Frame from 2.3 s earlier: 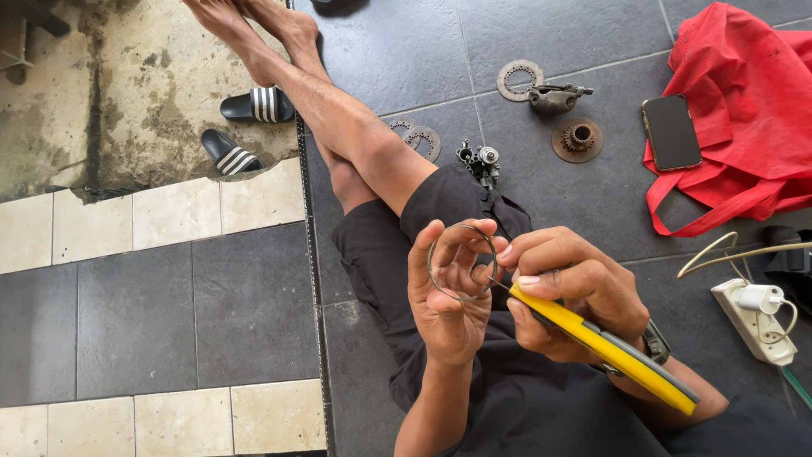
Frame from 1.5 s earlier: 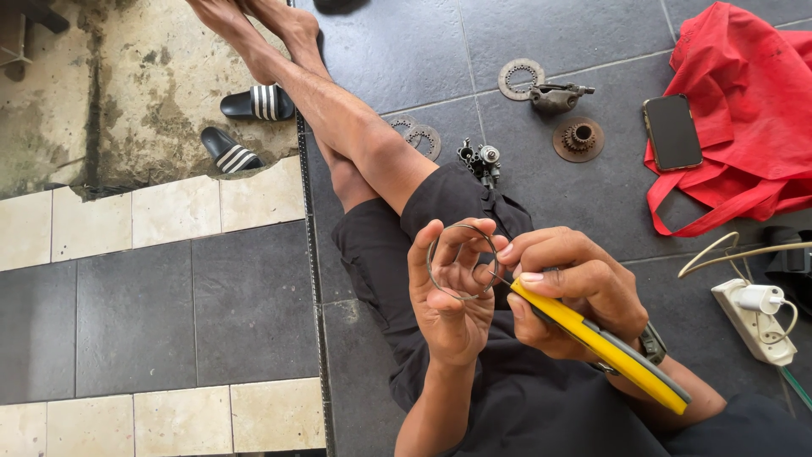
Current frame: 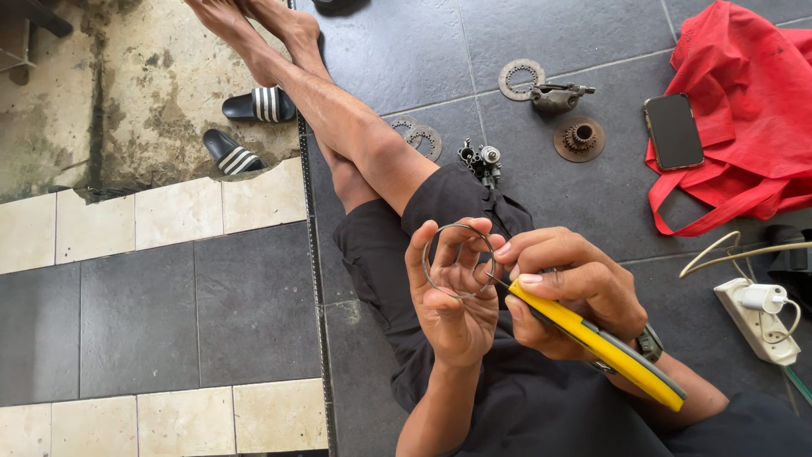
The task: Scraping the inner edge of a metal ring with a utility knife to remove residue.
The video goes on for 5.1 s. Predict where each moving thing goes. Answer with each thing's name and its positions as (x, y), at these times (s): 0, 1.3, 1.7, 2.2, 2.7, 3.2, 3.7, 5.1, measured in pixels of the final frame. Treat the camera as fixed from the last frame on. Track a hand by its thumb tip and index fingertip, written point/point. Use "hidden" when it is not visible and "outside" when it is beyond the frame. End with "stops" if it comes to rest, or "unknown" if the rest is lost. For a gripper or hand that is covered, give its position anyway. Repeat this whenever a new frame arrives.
thin metal split ring: (458, 261) (459, 281) (475, 277) (513, 275) (503, 276) (474, 269) (484, 282) (482, 284)
yellow and grey utility knife: (591, 338) (625, 309) (633, 309) (634, 300) (624, 297) (649, 291) (670, 295) (637, 321)
left hand: (450, 299)/(430, 225) (474, 322)/(424, 244) (501, 326)/(441, 248) (552, 326)/(459, 250) (537, 323)/(438, 251) (459, 301)/(453, 220) (457, 315)/(460, 228) (450, 313)/(465, 251)
right hand: (508, 303)/(537, 287) (550, 295)/(583, 269) (550, 301)/(570, 272) (569, 293)/(579, 250) (556, 297)/(569, 250) (601, 285)/(603, 245) (635, 287)/(642, 237) (550, 310)/(571, 270)

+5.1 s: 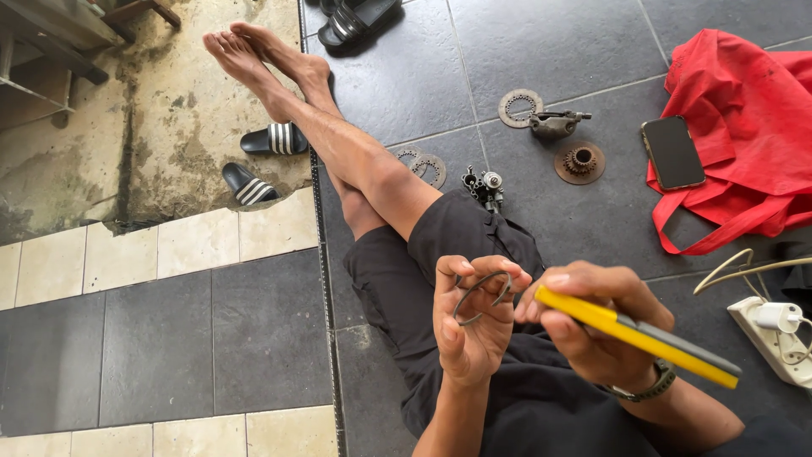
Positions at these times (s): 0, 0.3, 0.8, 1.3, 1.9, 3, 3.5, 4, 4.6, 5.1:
yellow and grey utility knife: (628, 330) (627, 337) (638, 314) (642, 329) (656, 294) (634, 291) (632, 295) (636, 303) (636, 292) (622, 283)
left hand: (451, 326)/(466, 268) (452, 326)/(461, 265) (457, 334)/(457, 267) (456, 331)/(456, 264) (494, 346)/(448, 272) (486, 363)/(450, 275) (478, 363)/(449, 275) (481, 362)/(451, 277) (477, 362)/(452, 275) (453, 352)/(445, 268)
right hand: (547, 322)/(564, 283) (543, 333)/(561, 293) (555, 295)/(564, 265) (559, 318)/(571, 282) (592, 304)/(582, 275) (573, 299)/(557, 274) (563, 300)/(555, 276) (568, 318)/(558, 287) (573, 306)/(558, 278) (555, 287)/(545, 267)

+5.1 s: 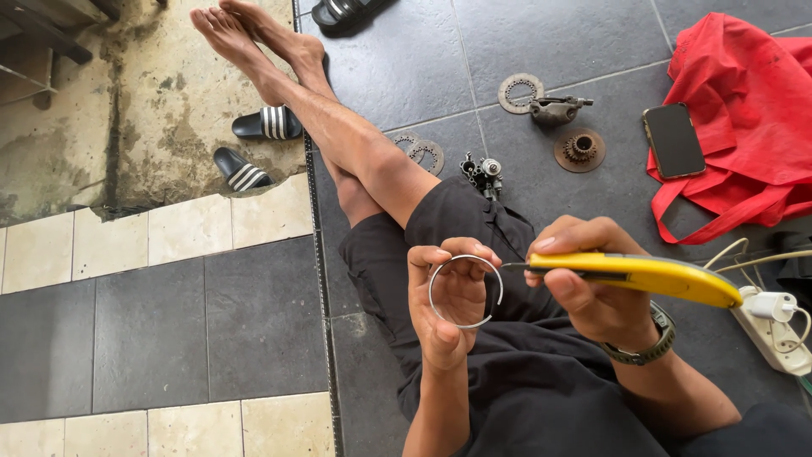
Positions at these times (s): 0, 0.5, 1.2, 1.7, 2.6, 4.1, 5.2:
thin metal split ring: (466, 291) (464, 290) (459, 293) (458, 292) (453, 295) (456, 279) (450, 265)
yellow and grey utility knife: (624, 272) (627, 299) (618, 303) (620, 300) (611, 295) (604, 302) (597, 301)
left hand: (450, 343)/(442, 257) (449, 339)/(443, 253) (433, 341)/(446, 253) (426, 335)/(447, 250) (411, 328)/(444, 250) (412, 305)/(453, 239) (449, 310)/(427, 230)
right hand: (555, 277)/(545, 256) (550, 315)/(542, 282) (541, 314)/(535, 285) (542, 313)/(537, 281) (536, 297)/(531, 272) (538, 325)/(518, 293) (521, 304)/(523, 268)

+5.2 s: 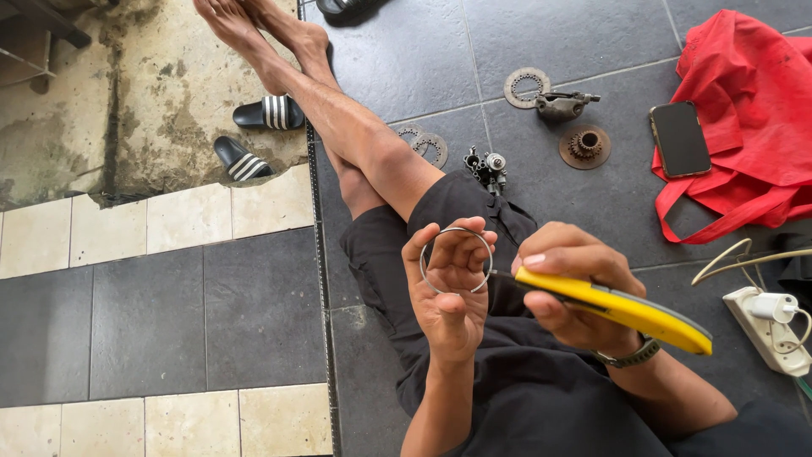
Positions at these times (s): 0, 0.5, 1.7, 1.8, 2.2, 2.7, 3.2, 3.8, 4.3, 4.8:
yellow and grey utility knife: (605, 302) (612, 295) (604, 312) (607, 296) (607, 296) (601, 314) (614, 284) (599, 295) (613, 282) (611, 303)
left hand: (453, 307)/(432, 226) (449, 311)/(436, 223) (417, 302)/(455, 222) (417, 300)/(453, 222) (411, 297)/(456, 222) (409, 294)/(459, 221) (404, 280)/(427, 214) (452, 298)/(430, 209) (438, 304)/(444, 215) (429, 308)/(449, 219)
right hand: (527, 303)/(530, 266) (538, 289)/(538, 259) (527, 314)/(526, 283) (529, 290)/(530, 261) (532, 290)/(532, 259) (521, 314)/(523, 284) (543, 278)/(547, 247) (522, 289)/(526, 261) (538, 277)/(535, 251) (530, 305)/(531, 276)

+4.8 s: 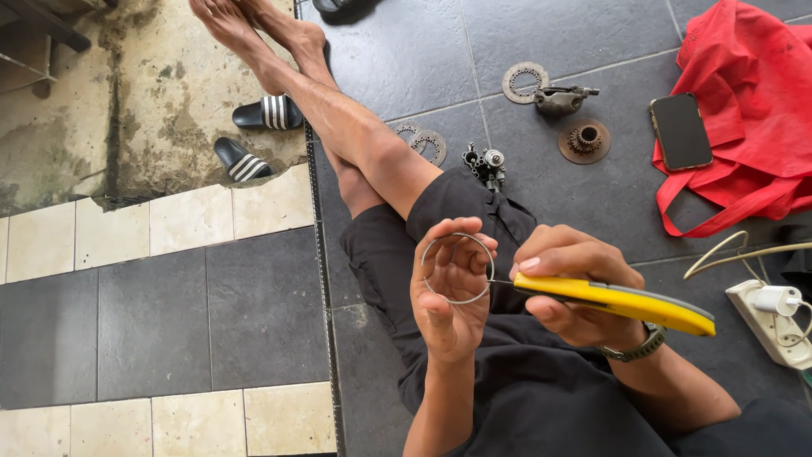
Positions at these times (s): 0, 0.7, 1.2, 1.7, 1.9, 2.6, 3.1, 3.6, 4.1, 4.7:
yellow and grey utility knife: (606, 298) (606, 294) (610, 281) (597, 283) (600, 287) (602, 286) (603, 295) (601, 294) (607, 297) (607, 296)
left hand: (427, 306)/(446, 217) (419, 300)/(445, 220) (418, 301)/(444, 227) (417, 290)/(448, 222) (413, 287)/(447, 224) (411, 284)/(457, 226) (409, 281)/(456, 226) (408, 283)/(457, 228) stops
right hand: (526, 302)/(527, 273) (527, 298)/(528, 269) (537, 275)/(537, 253) (522, 285)/(523, 263) (522, 288)/(522, 269) (525, 284)/(523, 266) (527, 289)/(525, 271) (526, 286)/(525, 267) (529, 293)/(526, 275) (530, 291)/(529, 273)

